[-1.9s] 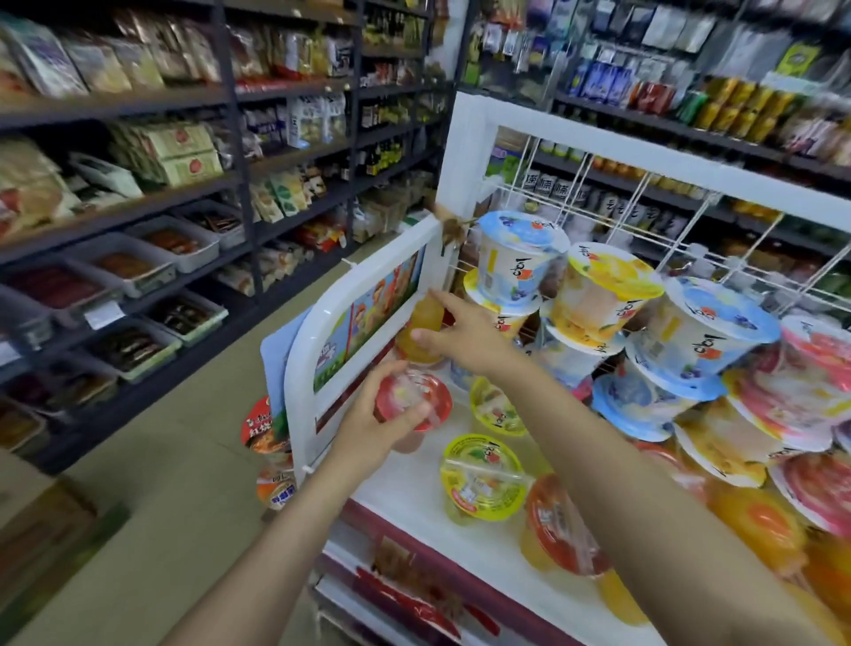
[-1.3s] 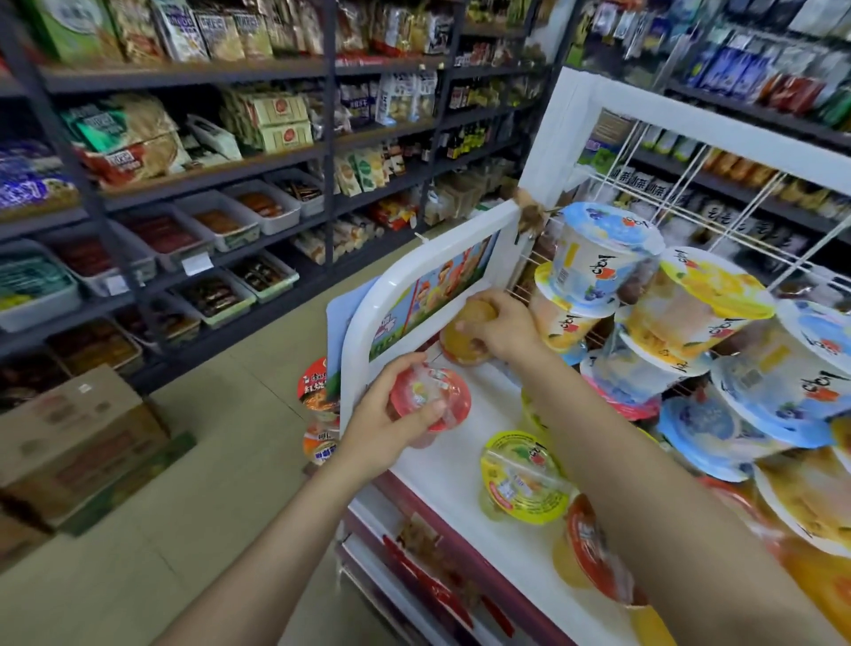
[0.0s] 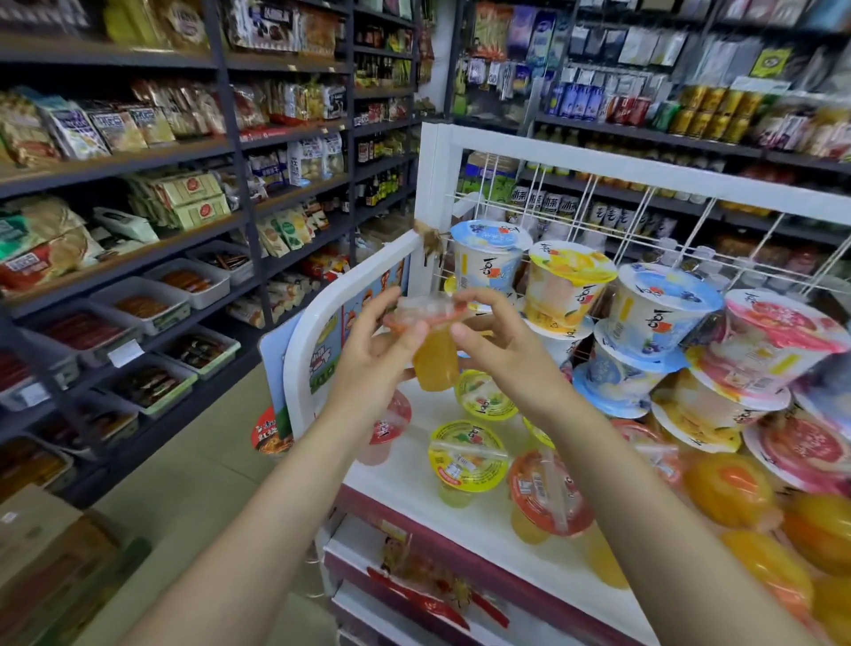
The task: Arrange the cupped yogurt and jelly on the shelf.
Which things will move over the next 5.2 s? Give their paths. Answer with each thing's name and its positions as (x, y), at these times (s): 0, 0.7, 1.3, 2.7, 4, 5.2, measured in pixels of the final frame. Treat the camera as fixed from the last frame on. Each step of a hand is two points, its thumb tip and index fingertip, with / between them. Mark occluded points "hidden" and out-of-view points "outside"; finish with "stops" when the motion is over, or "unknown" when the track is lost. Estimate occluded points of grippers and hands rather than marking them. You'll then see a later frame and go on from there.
pink jelly cup: (386, 426) (386, 426) (380, 412) (391, 414) (366, 402) (366, 402)
red-lidded orange jelly cup: (432, 340) (436, 329) (403, 366) (408, 361) stops
green jelly cup: (467, 461) (467, 461) (467, 461) (467, 461) (470, 456) (436, 438)
green jelly cup: (485, 396) (485, 396) (485, 396) (485, 396) (482, 390) (460, 383)
left hand: (424, 322)/(406, 288) (403, 343)/(405, 327) (400, 417)/(380, 372) (404, 423)/(406, 376) (486, 495)/(477, 413) (451, 472)/(449, 397)
right hand: (445, 328)/(451, 296) (422, 351)/(445, 288) (406, 388)/(403, 342) (412, 390)/(417, 359) (474, 415)/(476, 362) (458, 396)/(476, 363)

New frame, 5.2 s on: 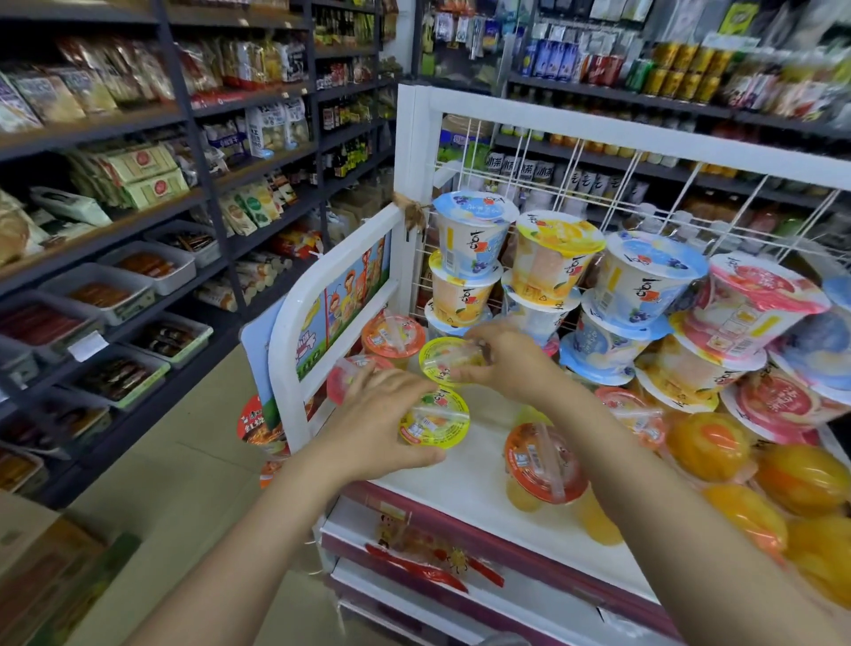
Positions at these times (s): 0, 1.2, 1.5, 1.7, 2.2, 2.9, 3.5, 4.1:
green jelly cup: hidden (537, 383) (514, 376) stops
red-lidded orange jelly cup: (543, 465) (508, 445) (506, 444) (509, 446) (503, 446) (508, 443) (507, 451) (496, 438)
red-lidded orange jelly cup: (600, 517) (600, 517) (600, 517) (600, 517) (600, 517) (600, 517) (643, 494) (626, 492)
left hand: (449, 451)/(442, 376) (528, 493)/(517, 400) (516, 487)/(513, 393) (515, 491)/(517, 398) (470, 443)/(462, 389) (469, 439)/(453, 397) (585, 502)/(549, 428) (588, 495)/(550, 422)
right hand: (450, 374)/(466, 339) (520, 398)/(540, 368) (503, 393)/(523, 367) (509, 397)/(522, 364) (500, 427)/(521, 369) (489, 473)/(523, 411) (588, 520)/(615, 447) (594, 492)/(606, 416)

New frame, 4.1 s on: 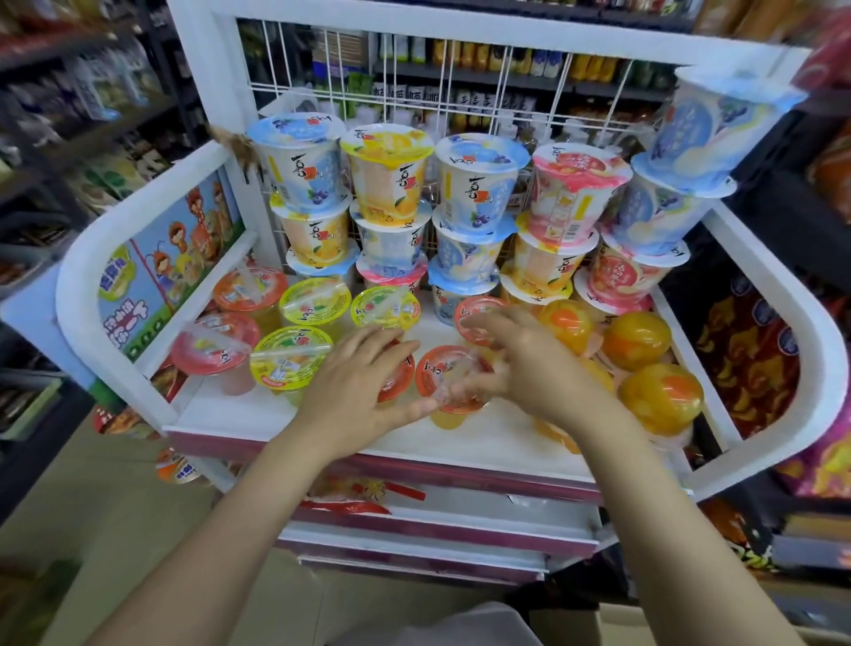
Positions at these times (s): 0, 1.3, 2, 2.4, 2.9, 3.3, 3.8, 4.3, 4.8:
pink jelly cup: (218, 350) (218, 350) (218, 350) (218, 350) (218, 350) (218, 350) (256, 353) (263, 348) (243, 380)
green jelly cup: (291, 361) (291, 361) (291, 361) (291, 361) (291, 361) (291, 361) (291, 361) (277, 353) (271, 351)
red-lidded orange jelly cup: (480, 320) (463, 319) (456, 318) stops
left hand: (436, 396)/(415, 340) (453, 410)/(432, 347) (454, 411)/(432, 344) (430, 388)/(413, 328) (360, 395)/(350, 326) (293, 357)/(286, 319) (268, 353)/(265, 311) (252, 348)/(258, 330) (269, 307)/(261, 273)
right hand: (448, 393)/(460, 322) (469, 331)/(498, 318) (456, 333)/(468, 292) (458, 317)/(478, 283) (389, 384)/(410, 334) (338, 392)/(373, 328) (290, 379)/(338, 311) (278, 383)/(307, 316) (271, 387)/(309, 306)

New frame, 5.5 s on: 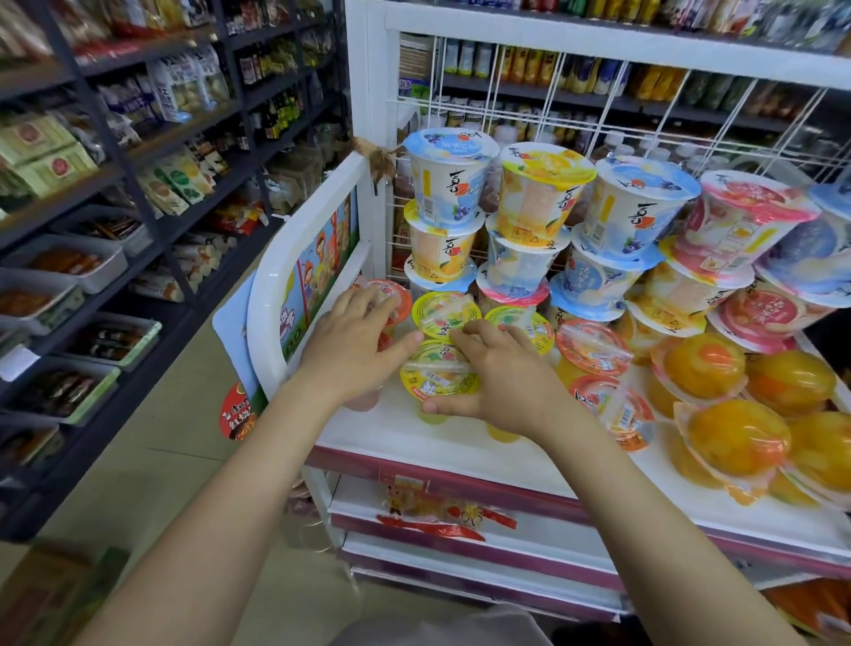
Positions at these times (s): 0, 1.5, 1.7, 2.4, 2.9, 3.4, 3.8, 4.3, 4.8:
pink jelly cup: (362, 394) (344, 361) (344, 361) (344, 361) (373, 358) (367, 363) (375, 361) (378, 365) (344, 373)
red-lidded orange jelly cup: (390, 301) (390, 301) (390, 301) (390, 301) (390, 301) (369, 307) stops
left hand: (419, 332)/(396, 290) (489, 396)/(470, 325) (560, 449)/(543, 347) (568, 421)/(545, 337) (406, 381)/(378, 332) (390, 393)/(371, 338) (397, 363)/(371, 313) (411, 375)/(371, 318) (537, 352)/(515, 298)
right hand: (422, 405)/(451, 330) (507, 440)/(538, 319) (564, 454)/(597, 342) (582, 445)/(604, 334) (407, 323)/(400, 285) (387, 310)/(372, 287) (387, 308)/(371, 283) (381, 327)/(358, 291) (532, 311)/(514, 279)

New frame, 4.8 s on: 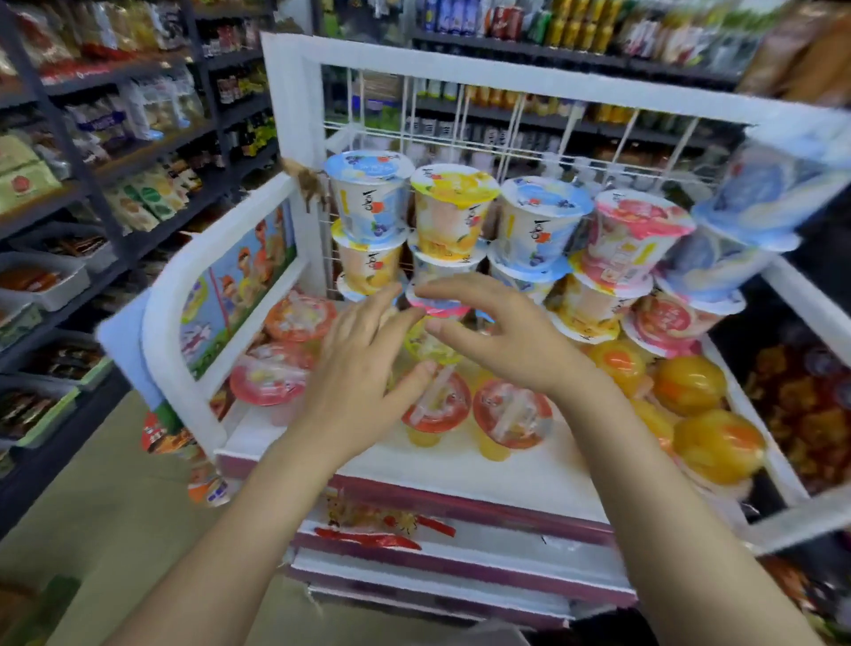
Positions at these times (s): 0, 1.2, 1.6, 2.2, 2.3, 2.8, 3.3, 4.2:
domed orange fruit jelly: (653, 424) (653, 424) (640, 437) (640, 436) (641, 438) (643, 444) stops
left hand: (427, 358)/(418, 309) (603, 441)/(594, 379) (653, 471)/(663, 395) (652, 463)/(663, 389) (655, 467)/(665, 393) (657, 480)/(670, 401) (614, 380)/(620, 341) (687, 408)/(647, 347)
right hand: (423, 320)/(411, 291) (604, 483)/(643, 377) (709, 443)/(740, 400) (698, 452)/(721, 404) (698, 452)/(721, 405) (706, 445)/(732, 400) (636, 381)/(635, 340) (685, 381)/(691, 344)

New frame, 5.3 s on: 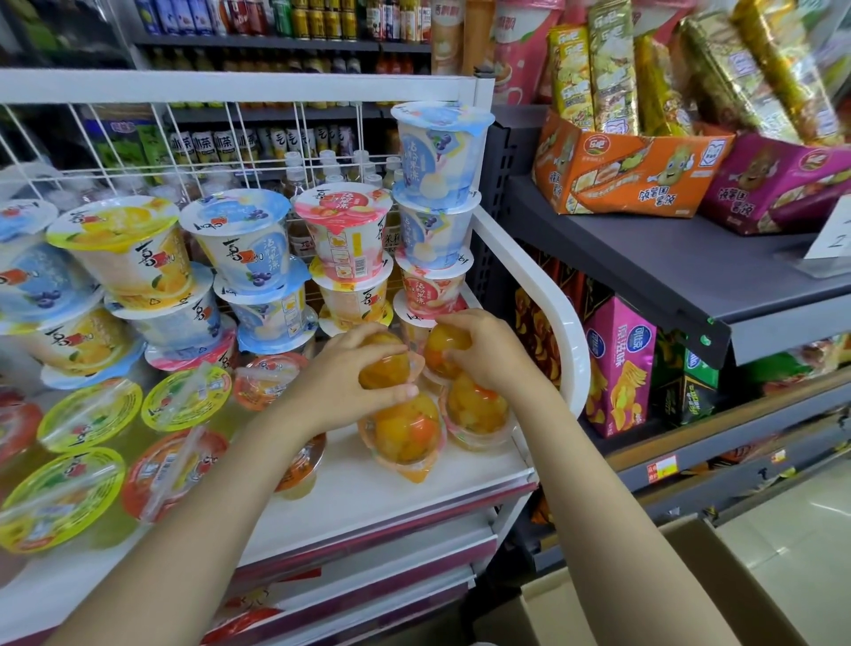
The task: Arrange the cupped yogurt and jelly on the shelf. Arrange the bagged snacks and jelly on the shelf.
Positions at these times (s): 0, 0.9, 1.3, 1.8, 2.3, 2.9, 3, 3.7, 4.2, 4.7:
red bag of jelly snacks: (242, 615) (242, 615) (242, 615) (242, 615) (210, 600) (275, 586) (286, 580) (296, 579) (393, 546) (386, 558)
left hand: (415, 386)/(408, 345) (186, 634)/(195, 585) outside/(207, 613) (242, 613)/(225, 569) (221, 616)/(204, 560) (309, 588)/(292, 534) (320, 581)/(303, 528) (327, 581)/(278, 531) (401, 550)/(387, 503) (352, 565)/(338, 514)
right hand: (450, 351)/(434, 312) (258, 623)/(272, 573) (270, 640)/(290, 604) (266, 622)/(299, 589) (224, 589)/(263, 547) (317, 541)/(320, 499) (326, 538)/(334, 490) (315, 570)/(322, 519) (393, 542)/(401, 498) (371, 550)/(389, 507)

